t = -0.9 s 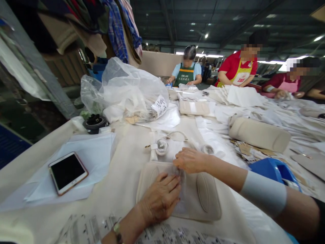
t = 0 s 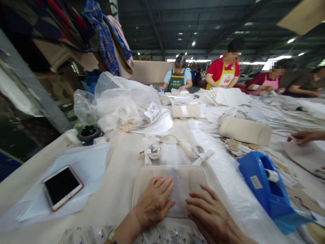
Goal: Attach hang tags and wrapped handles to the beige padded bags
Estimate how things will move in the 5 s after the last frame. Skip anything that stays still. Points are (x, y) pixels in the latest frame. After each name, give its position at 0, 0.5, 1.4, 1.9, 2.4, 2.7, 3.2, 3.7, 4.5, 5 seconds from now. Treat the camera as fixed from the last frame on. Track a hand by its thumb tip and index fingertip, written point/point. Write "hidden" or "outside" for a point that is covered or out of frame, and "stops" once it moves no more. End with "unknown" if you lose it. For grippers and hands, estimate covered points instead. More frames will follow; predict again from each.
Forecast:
beige padded bag: (172, 191) (172, 191) (172, 191) (172, 191) (172, 191) (170, 190) (220, 201) stops
coiled wrapped handle strap: (173, 147) (173, 147) (173, 147) (173, 147) (173, 147) (173, 147) (170, 159) (169, 162) hidden hidden
brown hang tag with string: hidden hidden hidden hidden hidden hidden hidden hidden (229, 143) (257, 123)
clear tape strip: hidden (317, 200) (203, 179) (157, 171) (168, 174) (176, 175) (176, 175) hidden hidden hidden
left hand: (170, 199)/(173, 184) (170, 199)/(174, 186) (170, 200)/(173, 185) (172, 200)/(173, 183) (171, 200)/(170, 190) (148, 177)/(143, 164) (147, 181)/(148, 168) (167, 154)/(171, 156) unknown
right hand: (197, 208)/(186, 204) (286, 191)/(281, 198) unknown

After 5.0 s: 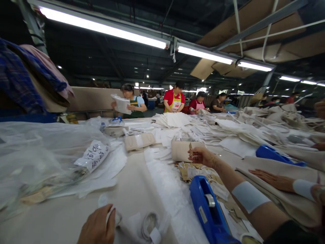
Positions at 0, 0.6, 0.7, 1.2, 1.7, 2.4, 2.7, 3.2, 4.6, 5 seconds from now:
coiled wrapped handle strap: hidden outside outside outside outside hidden hidden hidden (112, 232) (116, 226)
brown hang tag with string: (191, 152) (176, 179) (173, 185) (174, 208) (168, 216) (154, 229) (153, 227) (155, 229) (120, 210) (117, 213)
right hand: (190, 150)/(188, 153) (183, 184)/(172, 185) (179, 190)/(169, 190) (176, 211)/(167, 201) (172, 206)/(161, 200) (153, 216)/(146, 213) (150, 216)/(147, 218) (159, 219)/(160, 217) (116, 211)/(118, 214) (133, 208)/(125, 211)

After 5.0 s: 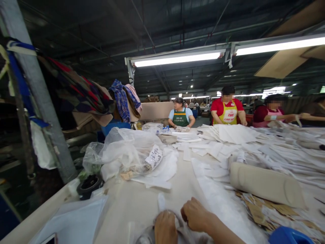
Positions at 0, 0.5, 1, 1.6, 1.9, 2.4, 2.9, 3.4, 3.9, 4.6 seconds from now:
coiled wrapped handle strap: (178, 229) (176, 235) (172, 243) outside outside outside (172, 239) (175, 238) stops
brown hang tag with string: (178, 217) (177, 219) (176, 222) (176, 226) (178, 228) (185, 222) (191, 200) (196, 204) hidden hidden
left hand: (167, 220)/(174, 222) (174, 221)/(175, 229) (169, 219)/(172, 214) (175, 226)/(173, 213) (173, 222)/(175, 226) (167, 222)/(170, 223) (179, 217)/(185, 217) (180, 216)/(183, 207) outside outside
right hand: (191, 221)/(183, 219) (193, 224)/(188, 217) (184, 220)/(178, 218) (177, 228)/(178, 237) (176, 232)/(174, 231) (184, 222)/(180, 210) (184, 207)/(182, 215) (192, 206)/(194, 210) outside outside

